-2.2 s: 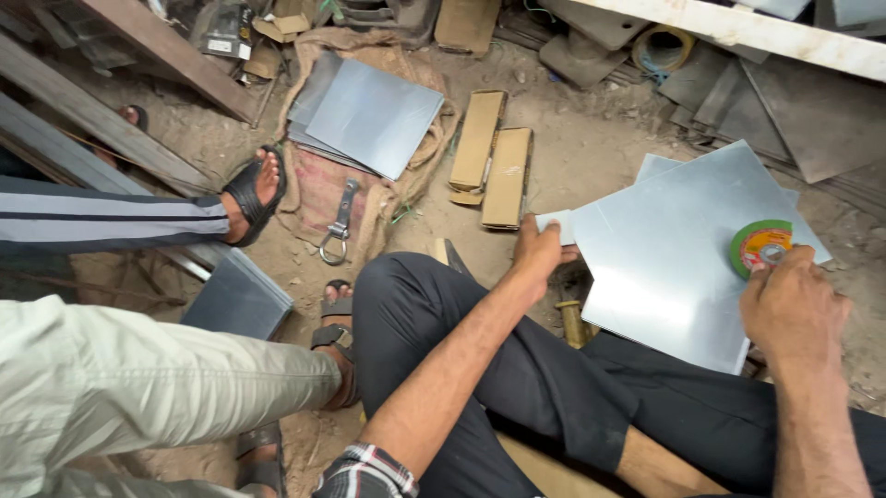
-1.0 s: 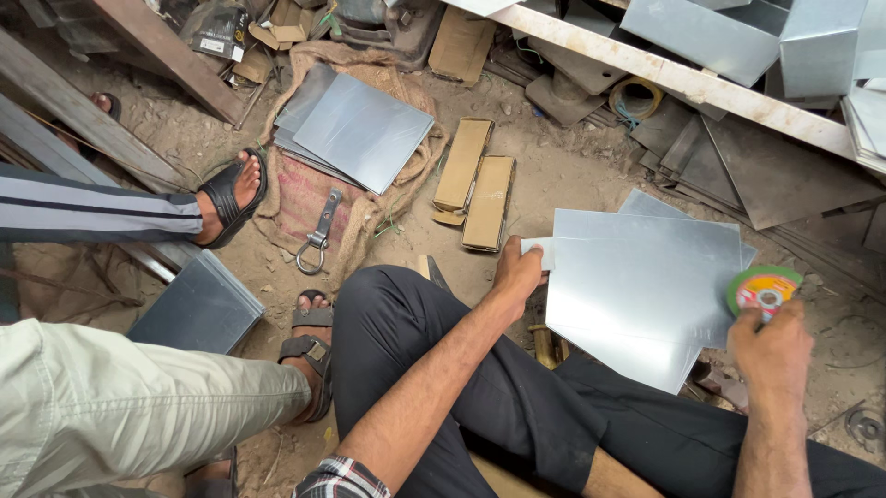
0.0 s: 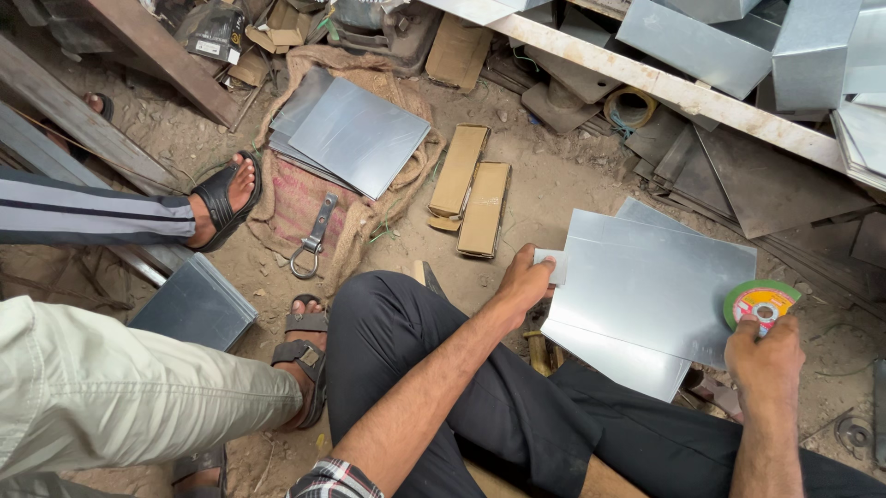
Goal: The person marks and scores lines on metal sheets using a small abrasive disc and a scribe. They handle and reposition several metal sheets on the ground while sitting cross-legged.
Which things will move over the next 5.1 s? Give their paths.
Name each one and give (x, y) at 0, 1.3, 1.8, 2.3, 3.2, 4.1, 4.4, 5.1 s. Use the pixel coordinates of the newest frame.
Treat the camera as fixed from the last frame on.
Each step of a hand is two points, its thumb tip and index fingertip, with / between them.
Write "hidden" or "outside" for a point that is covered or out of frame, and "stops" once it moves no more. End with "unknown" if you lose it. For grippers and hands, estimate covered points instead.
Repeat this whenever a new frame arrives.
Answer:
green and orange abrasive disc: (761, 308) (782, 307) (780, 309) (765, 307) (759, 300) (770, 287) (801, 290) (787, 296)
small square metal template: (550, 266) (568, 280) (567, 261) (560, 269) (556, 271) (544, 267) (581, 282) (568, 289)
rectangular shiny metal sheet: (651, 288) (668, 281) (663, 273) (657, 277) (654, 270) (649, 261) (677, 264) (662, 268)
left hand: (548, 260)/(547, 259) (561, 275)/(567, 278) (558, 259)/(565, 257) (559, 262)/(564, 262) (554, 268)/(561, 263) (536, 280)/(538, 259) (554, 283)/(549, 268) (536, 284)/(537, 273)
right hand: (749, 320)/(766, 328) (772, 318)/(793, 318) (770, 319)/(781, 319) (753, 310)/(758, 310) (755, 307)/(761, 309) (755, 295)/(764, 302) (790, 304)/(810, 298) (771, 328)/(784, 309)

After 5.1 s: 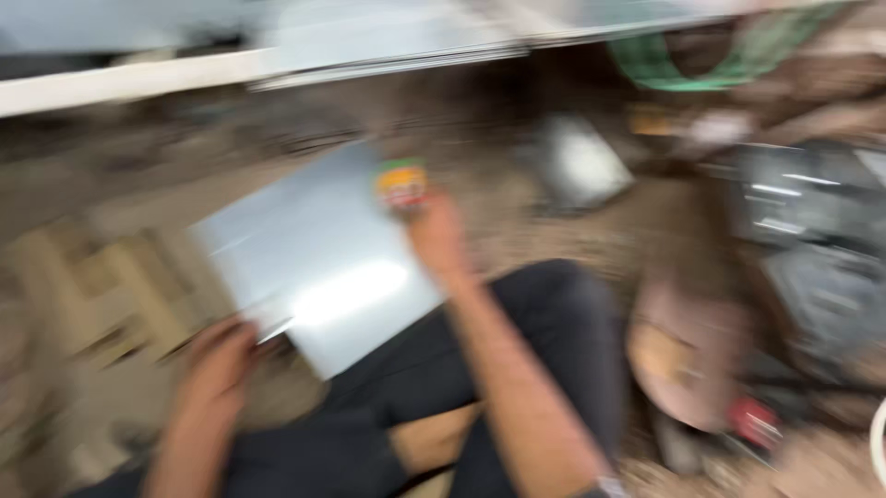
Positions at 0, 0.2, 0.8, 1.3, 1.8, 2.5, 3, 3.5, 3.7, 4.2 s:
green and orange abrasive disc: (401, 187) (401, 197) (390, 201) (388, 201) (388, 202) (402, 194) (584, 212) hidden hidden hidden
small square metal template: (266, 315) (266, 320) (251, 326) (252, 329) (254, 328) (265, 338) stops
rectangular shiny metal sheet: (307, 239) (306, 246) (303, 259) stops
left hand: (246, 331)/(241, 318) (257, 326)/(253, 320) (250, 327)/(246, 325) (250, 329)/(245, 327) (249, 328)/(247, 327) (220, 344)/(220, 330) outside outside outside outside
right hand: (413, 217)/(409, 197) (401, 210)/(404, 203) (388, 211)/(399, 206) (386, 211)/(397, 208) (386, 211)/(395, 208) (401, 207)/(410, 200) (563, 234)/(561, 228) (539, 325)/(533, 331) (483, 350)/(482, 353) (389, 327)/(396, 328)

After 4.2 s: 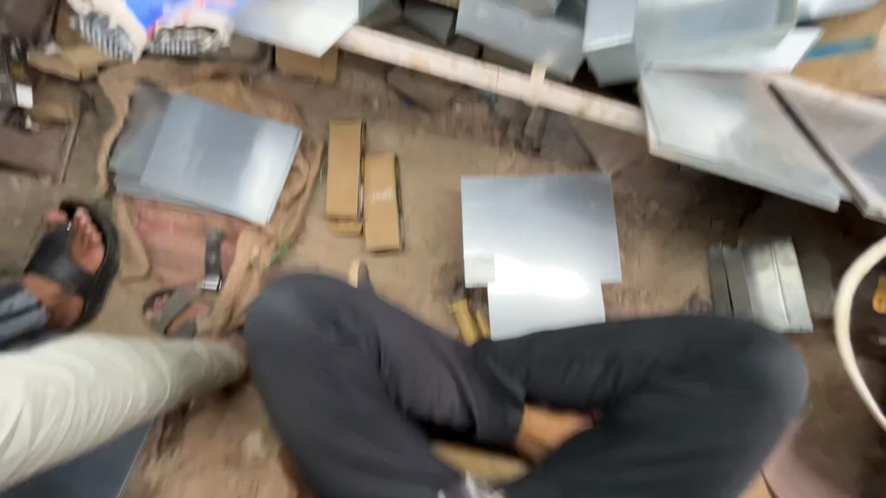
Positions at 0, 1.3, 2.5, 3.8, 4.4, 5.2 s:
left hand: (255, 336)/(259, 333) (470, 256)/(456, 248) (470, 261)/(459, 256) (472, 263)/(462, 258) (471, 255)/(457, 252) (485, 260)/(468, 248)
right hand: (582, 291)/(579, 297) (525, 266)/(536, 269) (526, 254)/(535, 262) (527, 254)/(536, 258) (527, 253)/(537, 256) (512, 271)/(519, 273)

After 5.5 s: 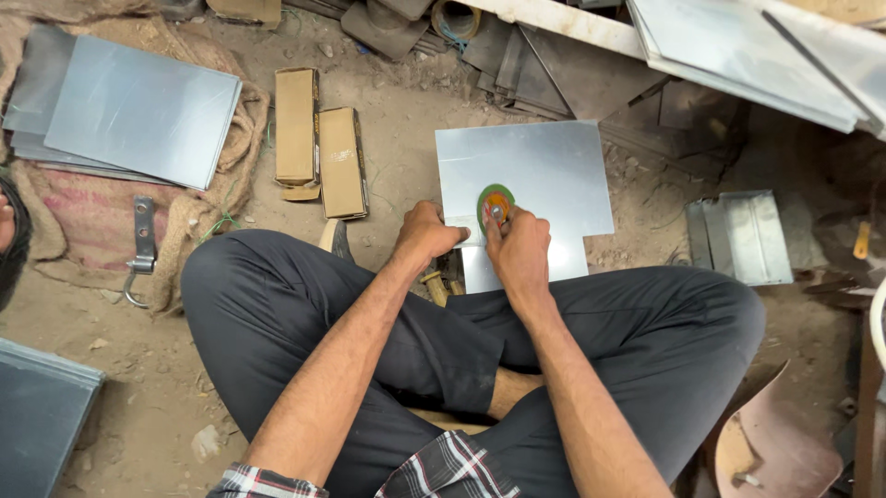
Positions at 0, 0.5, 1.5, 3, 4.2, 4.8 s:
green and orange abrasive disc: (496, 210) (494, 228) (488, 211) (484, 194) (434, 210) (458, 201)
left hand: (467, 234)/(452, 230) (467, 229)/(454, 220) (464, 229)/(455, 223) (463, 228)/(450, 221) (464, 234)/(416, 217) (463, 233)/(415, 219)
right hand: (488, 220)/(498, 227) (486, 236)/(496, 231) (480, 216)/(492, 230) (477, 204)/(494, 210) (445, 219)/(439, 207) (459, 212)/(446, 200)

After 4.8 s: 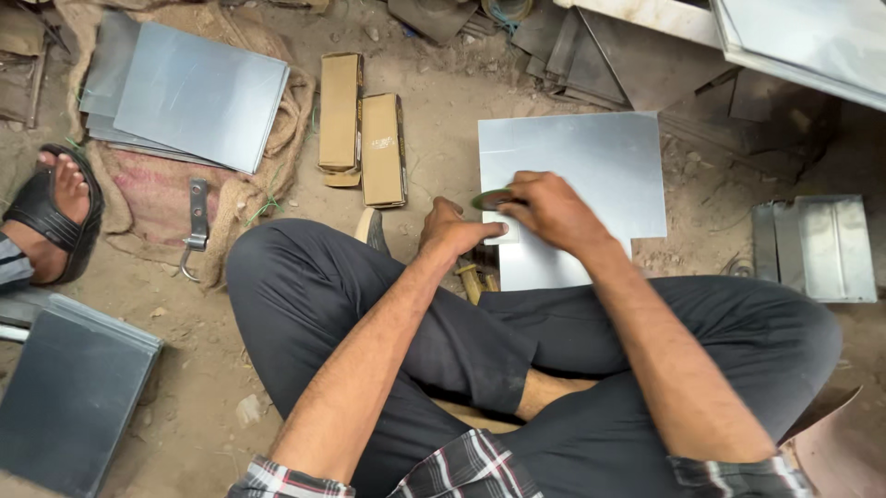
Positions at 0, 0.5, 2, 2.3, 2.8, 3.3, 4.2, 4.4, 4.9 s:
green and orange abrasive disc: (498, 199) (482, 205) (565, 177) (536, 201) (597, 181) (605, 174) (552, 198) (558, 211) (536, 202)
small square metal template: (500, 227) (496, 231) (413, 166) (434, 166) (462, 165) (496, 173) (494, 163) (489, 174) (471, 167)
rectangular shiny metal sheet: (572, 177) (572, 177) (537, 165) (533, 174) (533, 189) (543, 181) (528, 181) (538, 182) (527, 175)
left hand: (501, 232)/(454, 215) (505, 231)/(454, 215) (413, 169)/(411, 168) (434, 172)/(429, 167) (460, 169)/(463, 164) (492, 173)/(496, 171) (489, 167)/(486, 163) (485, 176)/(476, 170) (468, 167)/(464, 171)
right hand: (499, 210)/(486, 197) (492, 214)/(490, 205) (574, 194)/(587, 183) (553, 221)/(563, 213) (590, 193)/(607, 186) (600, 190)/(622, 185) (557, 208)/(571, 195) (563, 221)/(566, 203) (544, 211)/(548, 188)

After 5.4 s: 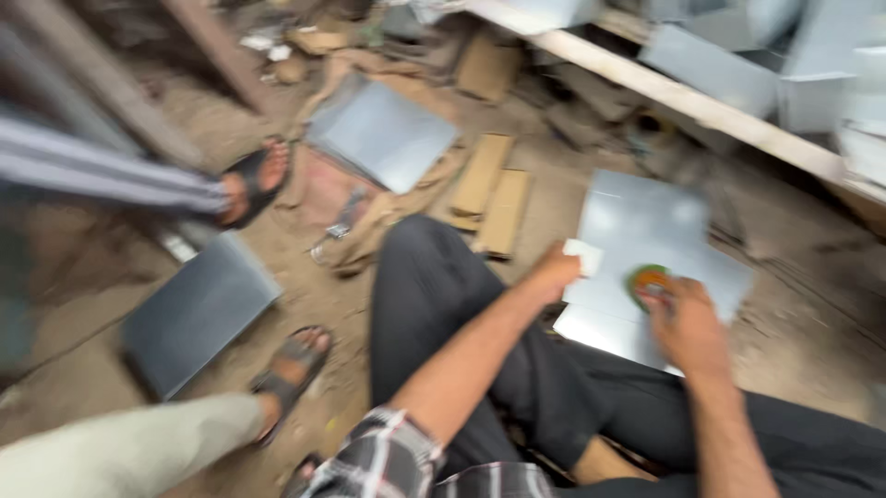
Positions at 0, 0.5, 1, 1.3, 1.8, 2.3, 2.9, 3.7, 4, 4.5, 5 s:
green and orange abrasive disc: (651, 288) (649, 283) (677, 312) (641, 307) (643, 289) (649, 304) (643, 305) (626, 272) (635, 282) stops
small square metal template: (583, 257) (619, 254) (639, 248) (597, 256) (581, 267) (584, 284) (582, 293) (575, 286) (580, 288) stops
left hand: (586, 257)/(594, 251) (617, 254)/(621, 251) (596, 245)/(594, 240) (598, 258)/(590, 252) (576, 270)/(569, 256) (576, 285)/(561, 260) (571, 267)/(567, 263) (570, 284)/(554, 264) (574, 253)/(560, 262) stops
right hand: (650, 296)/(667, 278) (642, 303)/(654, 279) (659, 317)/(662, 298) (635, 316)/(650, 305) (640, 308)/(656, 294) (643, 315)/(664, 305) (635, 315)/(655, 311) (586, 299)/(599, 261) (582, 305)/(591, 274) stops

